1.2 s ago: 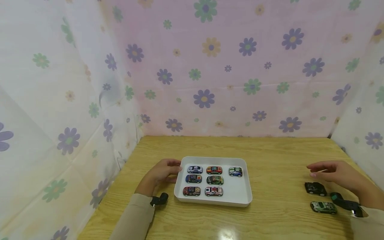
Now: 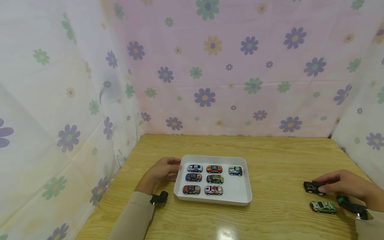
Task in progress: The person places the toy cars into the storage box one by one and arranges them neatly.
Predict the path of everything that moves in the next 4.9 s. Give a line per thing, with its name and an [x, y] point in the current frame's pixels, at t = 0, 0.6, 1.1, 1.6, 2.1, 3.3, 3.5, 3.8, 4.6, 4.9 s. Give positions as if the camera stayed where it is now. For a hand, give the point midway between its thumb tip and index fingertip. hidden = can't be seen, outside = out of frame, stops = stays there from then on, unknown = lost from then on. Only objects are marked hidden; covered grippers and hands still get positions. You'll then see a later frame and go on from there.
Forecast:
black toy car: [314, 188] [306, 185] [296, 182] [290, 180] [285, 173] [269, 163] [264, 162] [259, 161] [246, 165] [241, 168]
right hand: [313, 185] [305, 182] [293, 180] [287, 179] [283, 171] [267, 162] [263, 160] [258, 160] [244, 165] [239, 168]

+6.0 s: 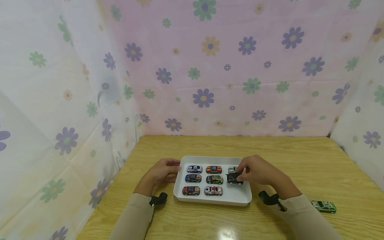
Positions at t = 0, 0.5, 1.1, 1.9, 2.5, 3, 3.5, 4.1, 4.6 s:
right hand: [233, 177] [232, 179] [232, 180] [232, 181] [235, 178] [257, 177] [288, 181] [320, 194] [319, 204]

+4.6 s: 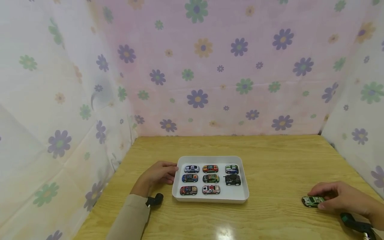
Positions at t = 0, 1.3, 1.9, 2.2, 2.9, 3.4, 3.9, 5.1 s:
green and white toy car: [314, 201] [298, 188] [279, 175] [269, 173] [251, 176] [247, 177] [239, 179] [233, 187]
right hand: [310, 199] [295, 186] [277, 173] [266, 172] [246, 176] [242, 177] [234, 180] [228, 187]

